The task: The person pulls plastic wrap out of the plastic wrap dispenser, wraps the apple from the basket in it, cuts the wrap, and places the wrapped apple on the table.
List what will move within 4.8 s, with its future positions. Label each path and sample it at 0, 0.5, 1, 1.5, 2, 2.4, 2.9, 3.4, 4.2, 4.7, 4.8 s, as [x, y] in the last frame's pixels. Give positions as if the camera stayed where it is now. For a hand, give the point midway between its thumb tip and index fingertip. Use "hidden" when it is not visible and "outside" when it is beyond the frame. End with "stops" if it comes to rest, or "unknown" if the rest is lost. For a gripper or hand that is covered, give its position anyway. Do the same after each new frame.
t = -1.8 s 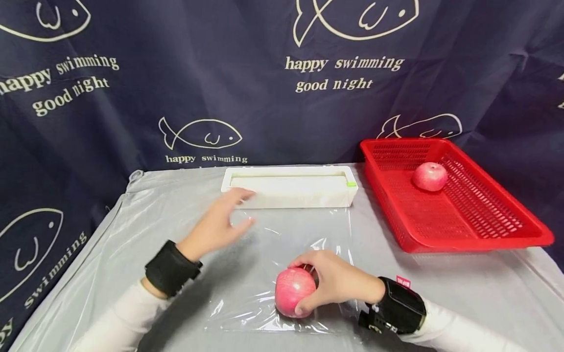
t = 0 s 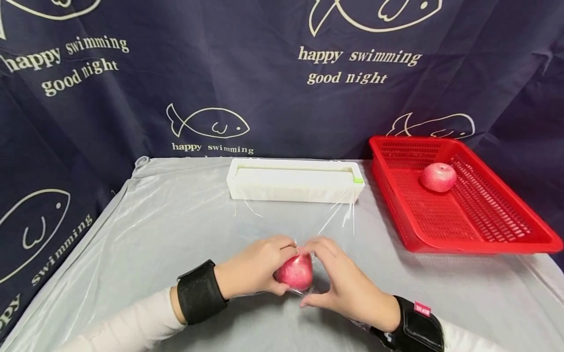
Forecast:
red apple: [295, 271] [295, 262] [292, 257] [296, 253] [298, 248] [296, 242] [296, 234] [293, 229] [296, 217] stops
clear plastic wrap sheet: [295, 246] [295, 244] [294, 244] [298, 242] [299, 239] [299, 236] [297, 227] [295, 224] [297, 216] stops
left hand: [298, 275] [299, 261] [295, 245] [294, 255] [304, 254] [305, 243] [303, 235] [300, 223] [307, 218] [303, 213] [304, 212]
right hand: [304, 283] [302, 263] [300, 250] [304, 241] [306, 232] [317, 214] [305, 245] [300, 230] [306, 216] [305, 210] [306, 211]

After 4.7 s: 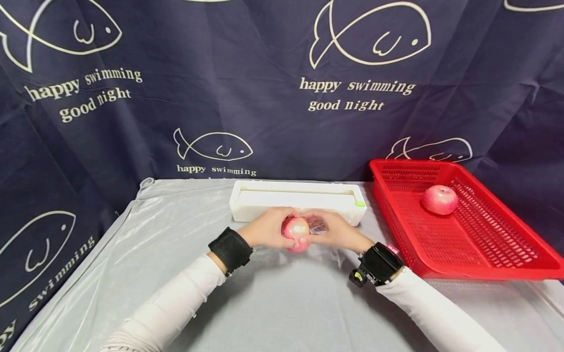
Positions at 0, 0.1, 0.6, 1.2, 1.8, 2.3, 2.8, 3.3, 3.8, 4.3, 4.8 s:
clear plastic wrap sheet: [299, 234] [301, 234] [304, 237] [304, 240] [305, 243] [306, 235] [304, 234] [306, 237] [311, 242] [327, 242] [327, 242]
left hand: [304, 233] [306, 232] [309, 231] [307, 234] [305, 236] [306, 232] [302, 231] [302, 232] [310, 225] [350, 193] [371, 202]
right hand: [307, 230] [307, 232] [309, 235] [311, 238] [319, 232] [312, 233] [309, 232] [337, 210] [363, 203] stops

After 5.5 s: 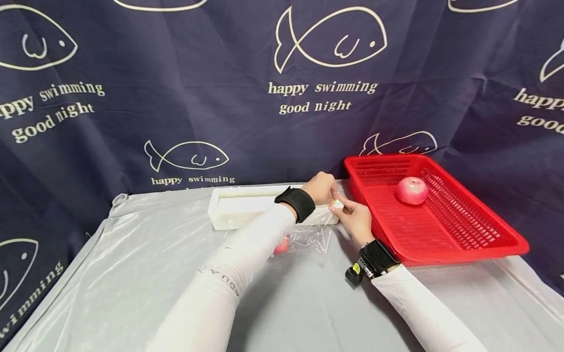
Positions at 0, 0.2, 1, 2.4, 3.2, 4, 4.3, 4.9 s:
red apple: [281, 243] [281, 243] [281, 243] [281, 243] [265, 249] [266, 257] stops
clear plastic wrap sheet: [294, 241] [294, 241] [294, 241] [294, 241] [259, 245] [260, 257] [267, 258] [279, 257]
green slide cutter: [334, 202] [328, 203] [250, 207] [218, 208] [210, 207] stops
left hand: [338, 201] [330, 201] [256, 207] [231, 213] [221, 249] [222, 261] [254, 250] [276, 258]
right hand: [341, 202] [342, 202] [343, 203] [338, 206] [340, 236] [333, 261] stops

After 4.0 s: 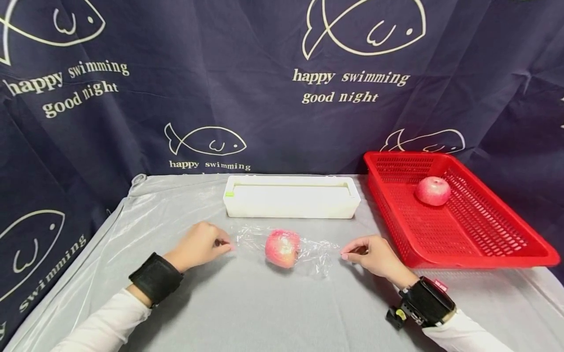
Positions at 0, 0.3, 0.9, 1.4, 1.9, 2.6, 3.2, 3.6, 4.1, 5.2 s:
red apple: [282, 248] [282, 249] [284, 249] [278, 218] [271, 220] [278, 223] [278, 228] [280, 227] [287, 228] [306, 218]
clear plastic wrap sheet: [287, 250] [291, 251] [306, 252] [307, 219] [303, 224] [289, 230] [282, 235] [281, 234] [292, 239] [287, 221]
left hand: [238, 249] [271, 240] [291, 250] [287, 221] [281, 222] [288, 225] [288, 228] [290, 228] [297, 228] [249, 196]
right hand: [349, 257] [349, 257] [350, 255] [343, 208] [341, 212] [301, 224] [279, 229] [291, 225] [300, 221] [321, 209]

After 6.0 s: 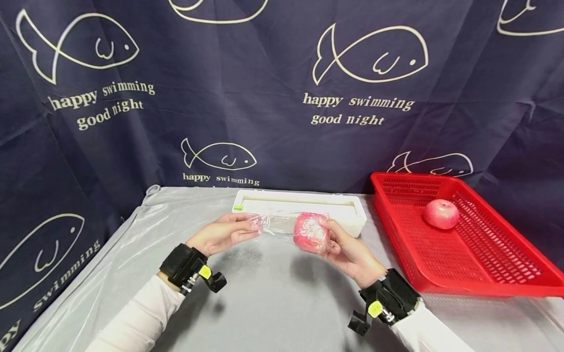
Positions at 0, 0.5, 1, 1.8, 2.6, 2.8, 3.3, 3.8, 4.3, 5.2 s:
red apple: [311, 233] [310, 234] [307, 236] [300, 241] [296, 242] [295, 244] [300, 244] [292, 236] [288, 233] [281, 234]
clear plastic wrap sheet: [290, 229] [289, 231] [292, 233] [295, 237] [296, 240] [296, 242] [300, 243] [291, 234] [288, 231] [281, 232]
left hand: [263, 225] [262, 226] [268, 228] [290, 231] [299, 238] [299, 240] [301, 241] [290, 231] [293, 238] [287, 236]
right hand: [327, 225] [325, 226] [321, 229] [309, 232] [305, 237] [302, 237] [302, 239] [309, 234] [310, 240] [305, 240]

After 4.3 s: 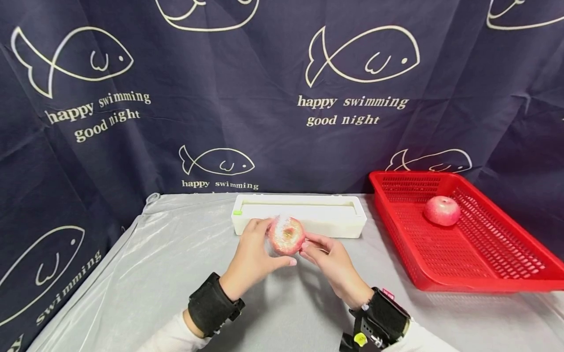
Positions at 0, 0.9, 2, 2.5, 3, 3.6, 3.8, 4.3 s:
red apple: [286, 236] [279, 237] [291, 248] [289, 251] [286, 247] [258, 233] [239, 226] [198, 219]
clear plastic wrap sheet: [286, 234] [279, 235] [291, 245] [289, 247] [286, 244] [257, 230] [239, 223] [198, 217]
left hand: [291, 241] [285, 239] [291, 245] [292, 250] [289, 249] [261, 234] [243, 228] [200, 222]
right hand: [309, 242] [304, 242] [297, 251] [297, 253] [296, 248] [305, 244] stops

